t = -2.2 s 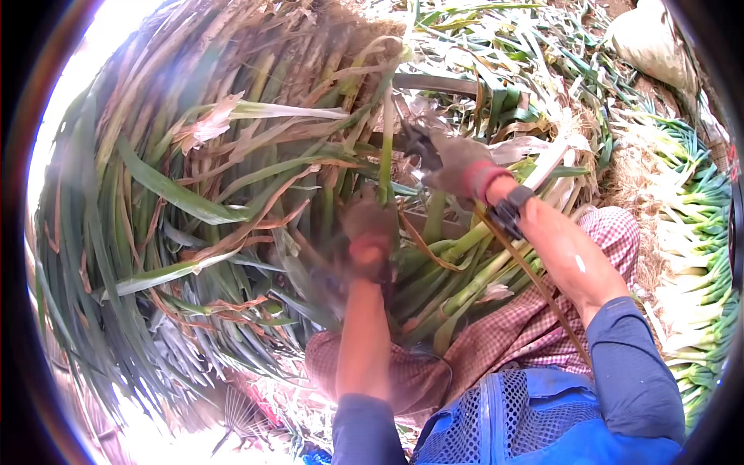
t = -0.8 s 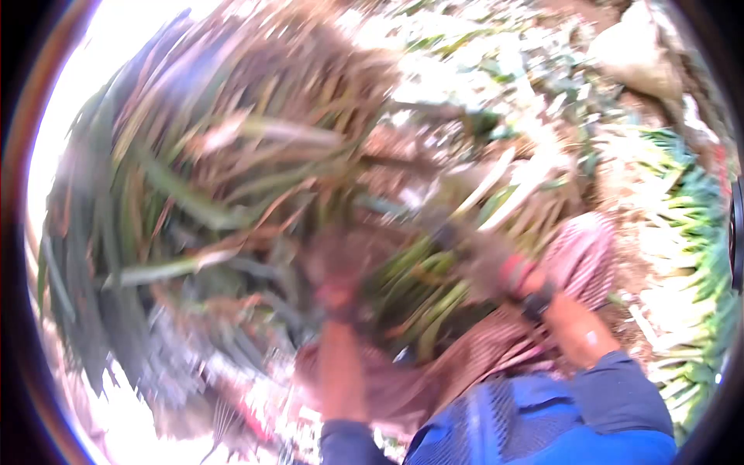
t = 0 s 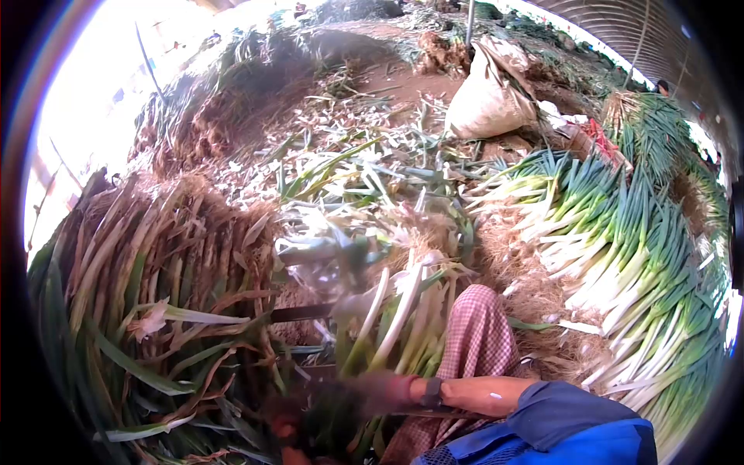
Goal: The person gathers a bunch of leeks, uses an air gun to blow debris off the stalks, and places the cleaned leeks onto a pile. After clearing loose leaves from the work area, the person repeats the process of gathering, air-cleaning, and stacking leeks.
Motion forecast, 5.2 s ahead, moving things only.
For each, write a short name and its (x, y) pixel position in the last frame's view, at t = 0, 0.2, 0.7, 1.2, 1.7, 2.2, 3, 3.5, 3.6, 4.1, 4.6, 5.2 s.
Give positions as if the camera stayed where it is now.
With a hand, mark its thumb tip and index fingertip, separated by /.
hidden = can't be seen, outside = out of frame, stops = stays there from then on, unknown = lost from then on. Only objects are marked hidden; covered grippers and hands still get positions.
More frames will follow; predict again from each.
black air gun with hose: (329, 391) (321, 383) (307, 349) (333, 379) (360, 357) (369, 372) (328, 312) (334, 320) (336, 334) (355, 352) (352, 351) (334, 384)
slender leek: hidden (274, 365) (268, 359) (267, 357) (259, 312) (317, 347) (312, 341) (312, 340) (315, 339) (361, 337) (340, 352) (340, 352)
left hand: (289, 392)/(274, 388) (291, 391)/(275, 387) (290, 388)/(277, 388) (283, 380)/(272, 378) (271, 337)/(263, 329) (330, 368)/(319, 360) (327, 365)/(318, 354) (330, 363)/(323, 355) (333, 365)/(325, 357) (377, 386)/(367, 374) (267, 381)/(250, 370) (259, 375)/(248, 354)
right hand: (362, 407)/(347, 375) (355, 407)/(339, 377) (323, 371)/(317, 333) (366, 403)/(354, 367) (376, 385)/(365, 351) (388, 399)/(375, 362) (340, 332)/(341, 306) (343, 319)/(336, 293) (346, 352)/(346, 321) (370, 371)/(364, 336) (362, 376)/(360, 340) (356, 403)/(341, 364)

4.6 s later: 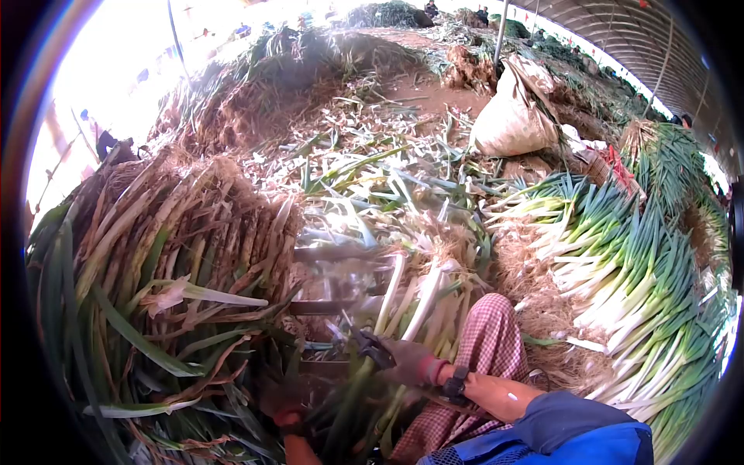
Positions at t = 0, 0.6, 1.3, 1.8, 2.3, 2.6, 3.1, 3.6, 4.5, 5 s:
black air gun with hose: (372, 348) (351, 380) (354, 364) (348, 353) (324, 312) (323, 314) (342, 340) (367, 354) (340, 386) (309, 363)
thin leek: hidden hidden (295, 326) (294, 341) (291, 313) (299, 320) (345, 331) hidden hidden hidden
left hand: (278, 371)/(261, 359) (271, 365)/(262, 342) (313, 387)/(305, 385) (324, 395)/(301, 383) (300, 340)/(284, 330) (304, 354)/(286, 336) (326, 376)/(320, 367) (273, 382)/(253, 368) (303, 395)/(302, 399) (299, 389)/(290, 390)
right hand: (380, 374)/(380, 338) (372, 399)/(360, 359) (371, 394)/(367, 352) (363, 378)/(361, 342) (337, 334)/(340, 311) (333, 334)/(336, 309) (356, 363)/(350, 329) (379, 378)/(371, 341) (361, 412)/(342, 369) (328, 385)/(318, 357)

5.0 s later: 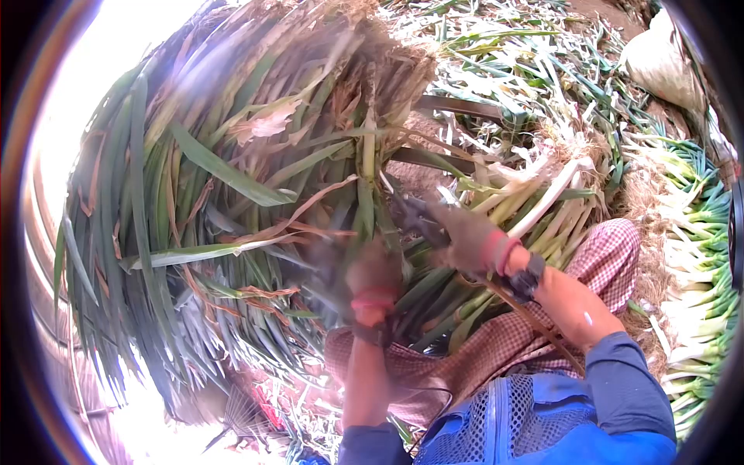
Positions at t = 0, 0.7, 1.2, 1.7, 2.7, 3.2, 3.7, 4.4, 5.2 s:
black air gun with hose: (421, 219) (419, 187) (429, 237) (406, 129) (449, 206) (457, 243) (444, 213) (441, 218) (455, 248)
leek with loose leaves: (367, 180) (371, 167) (369, 180) (375, 168) (419, 229) (485, 232) (490, 222) stops
left hand: (396, 246)/(385, 246) (373, 199)/(362, 197) (304, 111)/(352, 102) (381, 210)/(366, 200) (426, 259)/(408, 245) (457, 299)/(454, 286) (343, 224)/(320, 213) (331, 232)/(319, 235) (332, 217)/(327, 215)
right hand: (434, 251)/(433, 214) (427, 218)/(428, 175) (436, 271)/(438, 217) (412, 160)/(423, 133) (459, 244)/(462, 194) (473, 273)/(471, 218) (445, 250)/(453, 213) (445, 261)/(452, 210) (461, 287)/(465, 230)

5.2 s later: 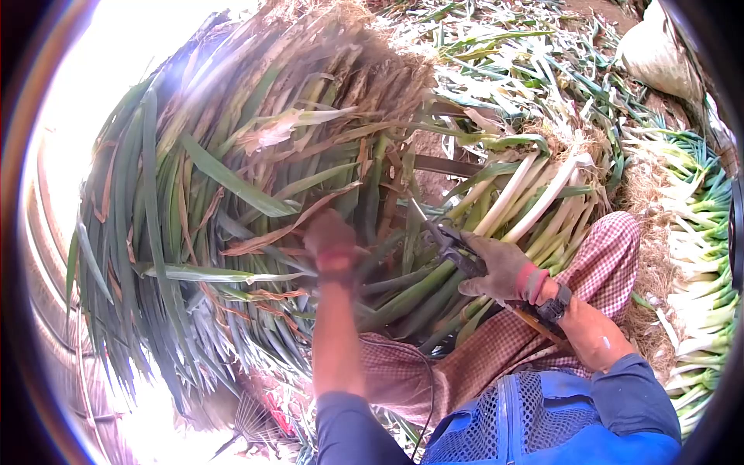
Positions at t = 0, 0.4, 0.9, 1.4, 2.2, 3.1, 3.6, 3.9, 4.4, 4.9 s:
black air gun with hose: (456, 248) (458, 236) (452, 232) (418, 152) (427, 160) (483, 212) (499, 196) (479, 212) (441, 233) (438, 242)
thick white-stalked leek: (370, 203) (376, 196) (400, 198) (392, 176) (396, 177) (459, 206) (517, 217) (497, 203) stops
left hand: (338, 222)/(333, 221) (377, 246)/(369, 244) (429, 280)/(420, 275) (430, 227)/(410, 219) (418, 195)/(401, 185) (465, 240)/(444, 216) (520, 260)/(509, 247) (358, 237)/(333, 225) (328, 237)/(320, 235) (407, 267)/(403, 271)
right hand: (462, 285)/(465, 230) (469, 271)/(472, 219) (465, 266)/(465, 216) (426, 179)/(432, 148) (434, 186)/(438, 155) (491, 249)/(495, 200) (506, 228)/(507, 182) (485, 248)/(489, 193) (449, 273)/(450, 220) (450, 281)/(447, 232)

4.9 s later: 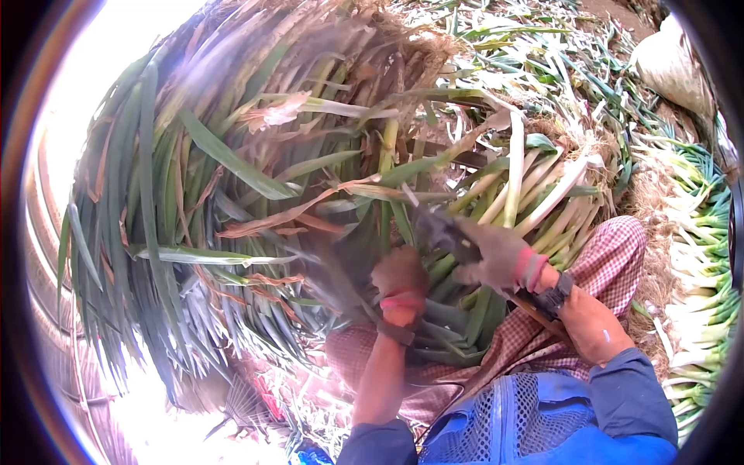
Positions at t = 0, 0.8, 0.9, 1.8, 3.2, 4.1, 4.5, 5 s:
black air gun with hose: (446, 234) (422, 166) (421, 155) (441, 201) (447, 185) (449, 161) (476, 213) (524, 197)
leek with peeling white skin: (386, 186) (373, 156) (375, 164) (382, 168) (373, 170) (384, 194) (428, 221) (445, 230)
left hand: (410, 257)/(405, 260) (372, 160)/(362, 162) (375, 169)/(363, 174) (401, 190)/(375, 178) (383, 187)/(363, 169) (412, 220)/(389, 209) (431, 249)/(415, 229) (454, 244)/(436, 231)
right hand: (457, 275)/(455, 224) (426, 197)/(433, 161) (426, 184)/(434, 152) (450, 237)/(451, 194) (462, 216)/(464, 167) (462, 191)/(460, 148) (492, 245)/(490, 189) (528, 229)/(540, 179)

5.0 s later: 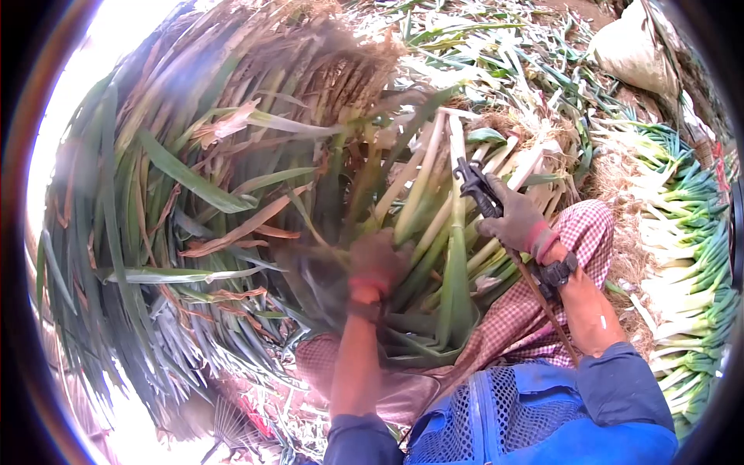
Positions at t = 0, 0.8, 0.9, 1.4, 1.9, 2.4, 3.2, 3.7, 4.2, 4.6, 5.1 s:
black air gun with hose: (478, 189) (616, 242) hidden hidden hidden hidden hidden hidden hidden hidden hidden
thick white-stalked leek: (458, 209) (458, 209) (458, 209) (458, 210) (469, 212) (476, 206) (454, 222) (444, 216) (438, 196) (417, 169) (429, 183)
leek with peeling white skin: (401, 230) (390, 190) (389, 187) (390, 192) (378, 186) (344, 178) (404, 184) (395, 180) (371, 156) (385, 165) (400, 175)
left hand: (411, 242)/(393, 232) (393, 194)/(386, 183) (392, 188)/(389, 182) (406, 190)/(399, 180) (394, 185)/(391, 171) (364, 177)/(362, 167) (419, 185)/(413, 176) (411, 183)/(405, 175) (383, 152)/(381, 149) (422, 168)/(406, 157) (426, 184)/(424, 172)
right hand: (484, 220)/(493, 170) (609, 256)/(614, 231) (615, 246)/(624, 224) (450, 194)/(467, 183) (455, 168)/(455, 165) (436, 150)/(439, 152) (456, 226)/(452, 223) (432, 227)/(445, 226) (420, 219)/(434, 208) (386, 226)/(411, 213) (419, 178)/(403, 154)

